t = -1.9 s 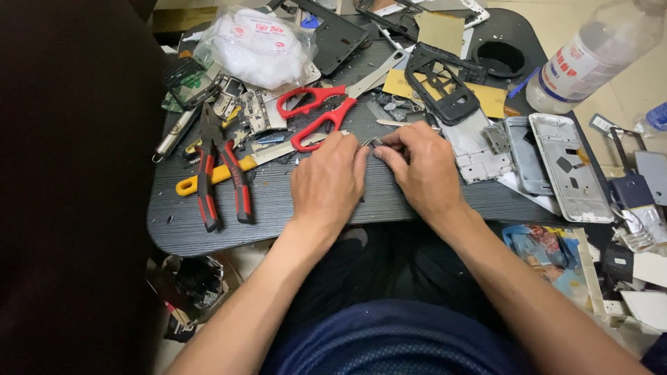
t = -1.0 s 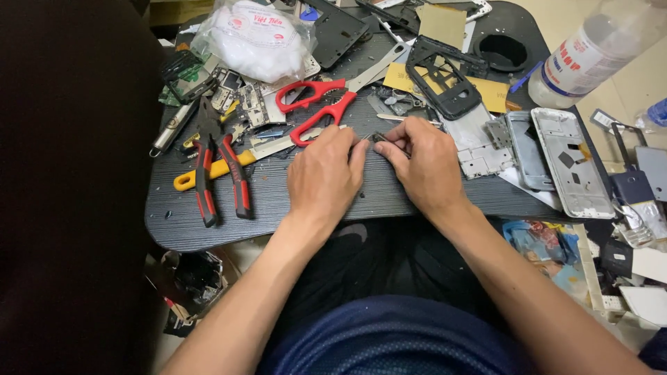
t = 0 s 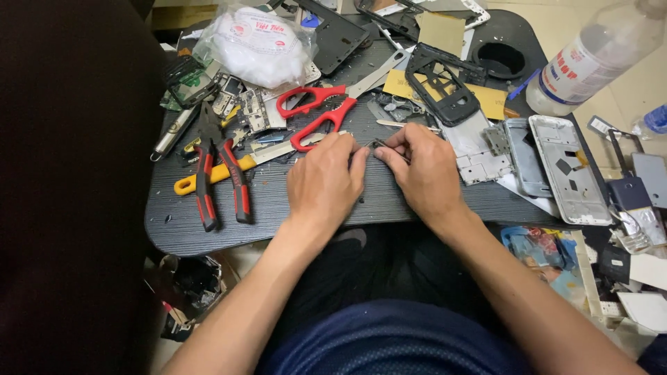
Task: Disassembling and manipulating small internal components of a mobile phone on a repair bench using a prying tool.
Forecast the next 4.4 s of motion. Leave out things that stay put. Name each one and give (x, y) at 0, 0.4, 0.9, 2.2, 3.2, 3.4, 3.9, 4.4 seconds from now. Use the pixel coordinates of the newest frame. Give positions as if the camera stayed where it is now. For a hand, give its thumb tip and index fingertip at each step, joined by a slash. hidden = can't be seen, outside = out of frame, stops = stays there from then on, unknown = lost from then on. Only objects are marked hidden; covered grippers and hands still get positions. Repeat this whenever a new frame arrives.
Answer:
small dark phone component: (382, 145) (382, 144) (379, 145) (378, 143) (397, 149) (383, 141) (387, 137) (389, 136)
thin metal tweezers: (361, 149) (357, 151) (346, 143) (352, 144) (367, 141) hidden hidden hidden
left hand: (364, 154)/(356, 157) (363, 155)/(352, 154) (359, 150)/(344, 154) (361, 148)/(347, 161) (369, 151)/(358, 140) (372, 136)/(374, 125) (379, 141)/(384, 153) (375, 139)/(379, 155)
right hand: (378, 150)/(391, 146) (378, 147)/(389, 145) (382, 144)/(381, 137) (382, 145)/(380, 140) (399, 132)/(396, 114) (390, 131)/(390, 120) (399, 128)/(391, 126) (401, 130)/(388, 129)

